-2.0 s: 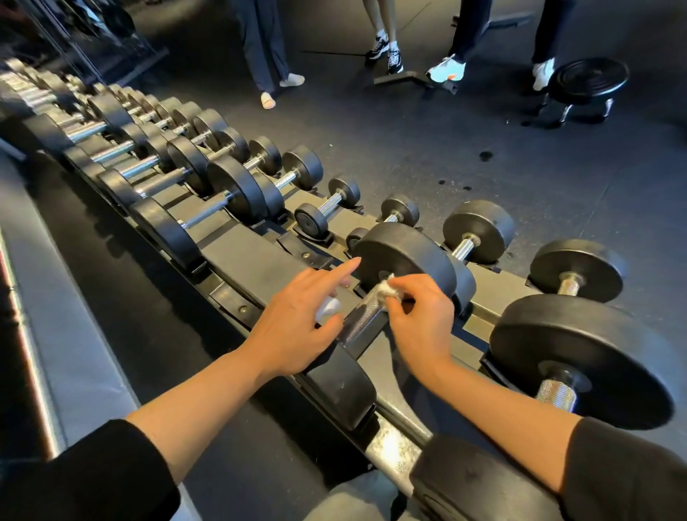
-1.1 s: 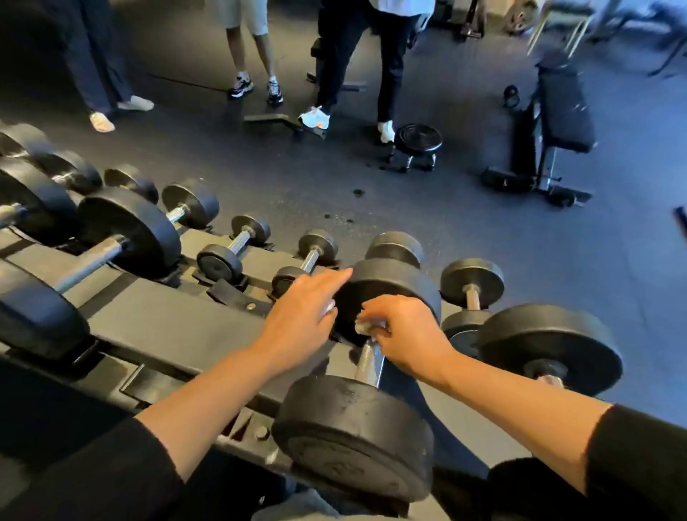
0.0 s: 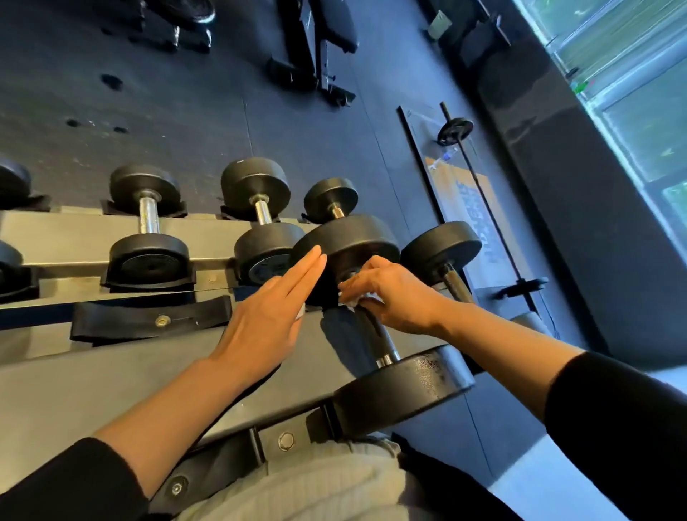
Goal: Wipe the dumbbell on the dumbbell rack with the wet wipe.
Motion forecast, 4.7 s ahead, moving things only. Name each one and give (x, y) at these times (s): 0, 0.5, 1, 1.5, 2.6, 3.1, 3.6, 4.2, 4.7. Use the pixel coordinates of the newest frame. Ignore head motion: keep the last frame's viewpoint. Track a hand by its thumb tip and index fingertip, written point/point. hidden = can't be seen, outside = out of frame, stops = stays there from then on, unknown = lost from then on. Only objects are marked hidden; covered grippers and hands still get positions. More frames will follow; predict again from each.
white wet wipe: (351, 302) (352, 312) (366, 347) (378, 344) (105, 443) outside outside outside outside
balled-up white wipe: (301, 312) (300, 317) (304, 316) (318, 325) outside hidden hidden hidden hidden
left hand: (303, 313)/(318, 253) (301, 318)/(317, 258) (298, 316)/(314, 258) (312, 327)/(326, 267) outside unknown
right hand: (357, 299)/(337, 295) (364, 306)/(343, 305) (376, 340)/(367, 348) (383, 345)/(375, 341) (98, 454)/(100, 430) outside outside outside outside

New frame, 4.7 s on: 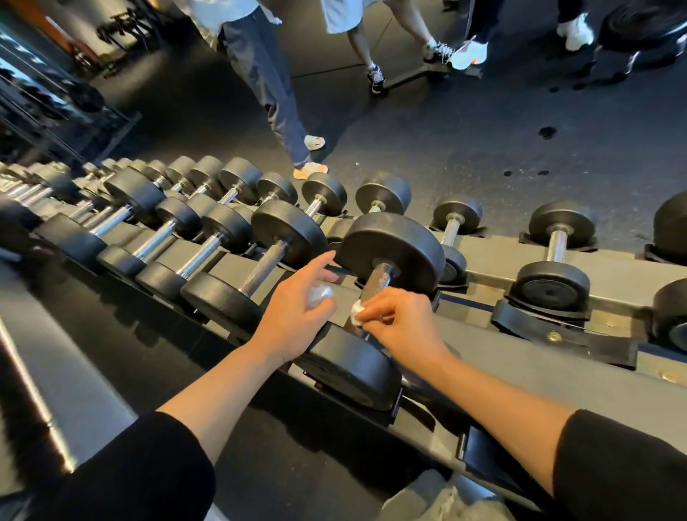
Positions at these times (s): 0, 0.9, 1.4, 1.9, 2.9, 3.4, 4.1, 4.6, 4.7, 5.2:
white wet wipe: (359, 313) (359, 305) (364, 275) (348, 286) (356, 288) (348, 309) (343, 278) (288, 241) (278, 245) (278, 259)
balled-up white wipe: (320, 294) (319, 294) (311, 276) (334, 280) (340, 299) (338, 300) (324, 298) (260, 240) (244, 240) (219, 257)
left hand: (335, 294)/(334, 251) (334, 292)/(335, 253) (334, 277)/(333, 237) (342, 280)/(340, 236) (343, 297)/(345, 261) (339, 297)/(343, 262) (327, 295)/(327, 257) (264, 237)/(255, 201) (248, 238)/(245, 207) (226, 252)/(227, 218)
right hand: (362, 322)/(353, 314) (369, 304)/(348, 297) (378, 276)/(362, 263) (357, 287)/(346, 284) (369, 289)/(354, 288) (356, 317)/(344, 313) (355, 278)/(338, 266) (288, 243)/(277, 229) (280, 246)/(269, 232) (279, 256)/(279, 244)

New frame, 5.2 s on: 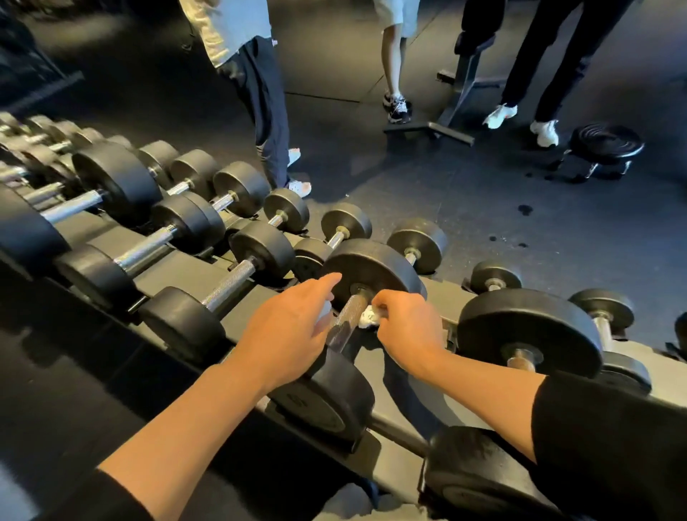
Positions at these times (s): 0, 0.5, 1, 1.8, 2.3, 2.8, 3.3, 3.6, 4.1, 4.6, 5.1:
white wet wipe: (370, 316) (371, 314) (360, 309) (347, 348) (348, 306) (340, 303) (339, 302) (328, 317) (332, 301) (331, 316) (309, 345)
balled-up white wipe: (324, 310) (324, 313) (322, 314) (300, 303) (303, 303) (301, 303) (279, 278) (298, 298) (297, 312) (302, 322) (304, 328)
left hand: (336, 306)/(343, 259) (339, 310)/(353, 262) (346, 311)/(354, 270) (319, 302)/(320, 262) (317, 302)/(320, 264) (318, 300)/(319, 262) (303, 275)/(298, 245) (309, 301)/(309, 268) (303, 314)/(306, 279) (307, 321)/(314, 286) (305, 326)/(315, 294)
right hand: (376, 313)/(371, 295) (366, 310)/(364, 297) (363, 308)/(357, 303) (341, 349)/(328, 343) (361, 315)/(346, 301) (356, 307)/(340, 292) (340, 309)/(338, 316) (343, 326)/(326, 321) (342, 305)/(332, 295) (337, 315)/(329, 316) (314, 347)/(312, 345)

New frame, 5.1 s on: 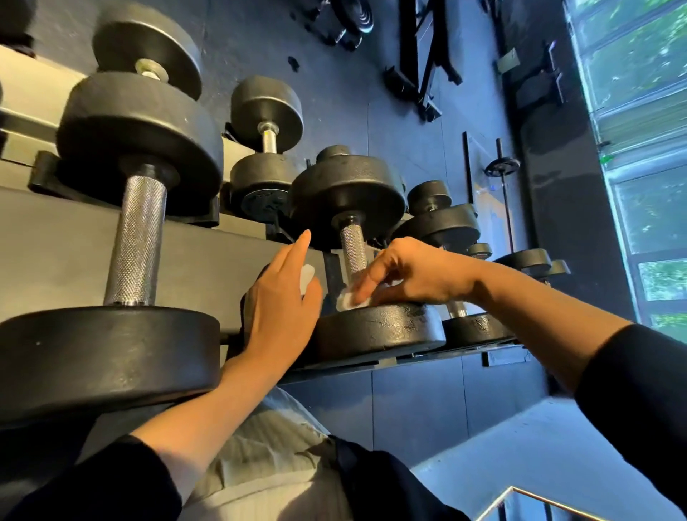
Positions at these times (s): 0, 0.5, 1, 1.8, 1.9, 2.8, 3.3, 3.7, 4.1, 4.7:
white wet wipe: (350, 300) (366, 294) (361, 231) (190, 209) (182, 204) (180, 248) (148, 238) (143, 176) (106, 204) (97, 231)
balled-up white wipe: (307, 277) (304, 280) (318, 261) (82, 219) (91, 219) (65, 219) (57, 219) (55, 215) outside outside
left hand: (309, 274)/(305, 228) (305, 275)/(302, 229) (324, 258)/(320, 199) (99, 210)/(53, 97) (101, 214)/(66, 104) (81, 218)/(52, 119) (76, 215)/(43, 118) (82, 210)/(39, 114) (5, 219)/outside (4, 240)/outside
right hand: (369, 302)/(353, 297) (366, 300)/(355, 298) (352, 234)/(355, 220) (190, 219)/(184, 194) (184, 203)/(180, 190) (168, 242)/(167, 235) (154, 254)/(123, 230) (162, 187)/(135, 164) (145, 222)/(87, 193) (120, 237)/(86, 219)

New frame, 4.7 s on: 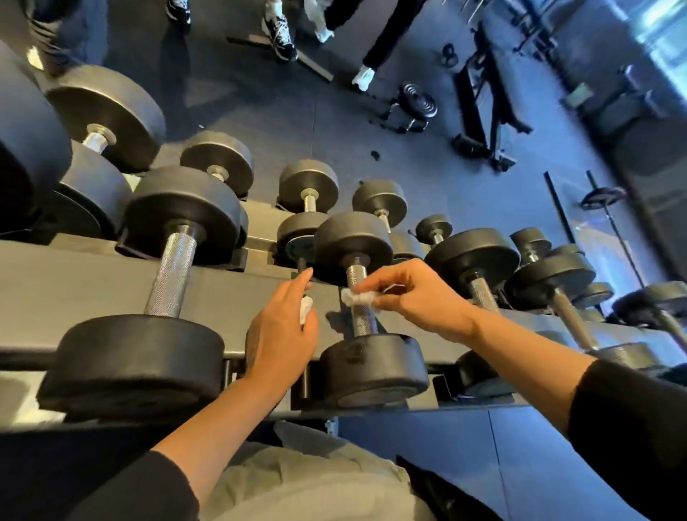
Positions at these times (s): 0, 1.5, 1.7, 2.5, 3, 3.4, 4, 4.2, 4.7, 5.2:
white wet wipe: (357, 297) (352, 338) (365, 302) (222, 263) (198, 256) (200, 285) (171, 240) (171, 248) (160, 307) (154, 252)
balled-up white wipe: (306, 308) (312, 316) (309, 314) (183, 260) (117, 284) (115, 285) (112, 284) (111, 283) (105, 285) (105, 285)
left hand: (308, 306)/(308, 266) (312, 323)/(310, 282) (310, 318)/(307, 272) (194, 259)/(168, 193) (120, 279)/(100, 208) (118, 280)/(108, 211) (120, 282)/(109, 222) (117, 280)/(107, 221) (112, 282)/(105, 223) (114, 280)/(101, 224)
right hand: (369, 299)/(352, 291) (372, 330)/(352, 339) (392, 294)/(365, 293) (228, 260)/(218, 249) (202, 251)/(192, 241) (193, 286)/(188, 276) (181, 247)/(166, 248) (182, 262)/(161, 254) (189, 320)/(166, 319) (180, 281)/(157, 277)

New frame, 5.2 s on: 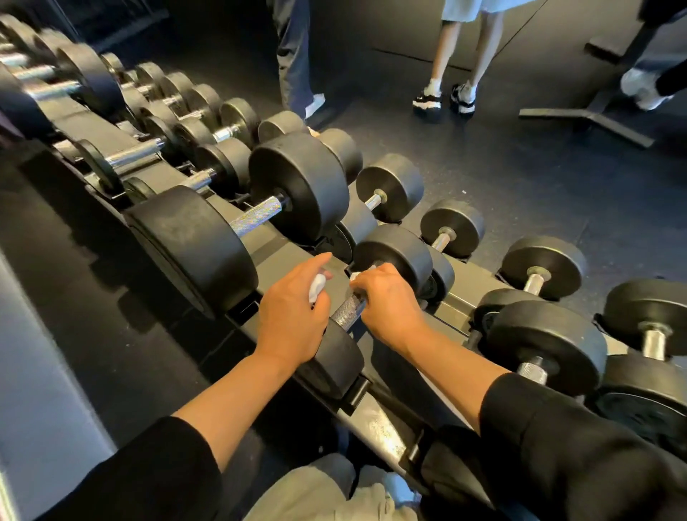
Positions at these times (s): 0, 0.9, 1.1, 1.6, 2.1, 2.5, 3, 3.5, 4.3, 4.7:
white wet wipe: (355, 278) (341, 261) (352, 271) (347, 286) (325, 304) (336, 295) (351, 247) (282, 211) (282, 215) (265, 226)
balled-up white wipe: (317, 287) (316, 281) (317, 287) (320, 296) (319, 297) (318, 297) (315, 273) (248, 190) (209, 192) (209, 192)
left hand: (322, 286)/(329, 252) (323, 279)/(331, 249) (321, 284)/(329, 257) (321, 295)/(329, 264) (318, 295)/(329, 269) (319, 296)/(329, 266) (319, 266)/(335, 233) (254, 190)/(262, 152) (217, 191)/(235, 162) (217, 192)/(238, 165)
right hand: (362, 304)/(351, 295) (352, 270)/(340, 257) (361, 287)/(351, 279) (354, 304)/(339, 297) (337, 318)/(320, 301) (341, 314)/(329, 304) (349, 259)/(349, 246) (281, 211)/(275, 202) (275, 213)/(279, 201) (259, 226)/(259, 217)

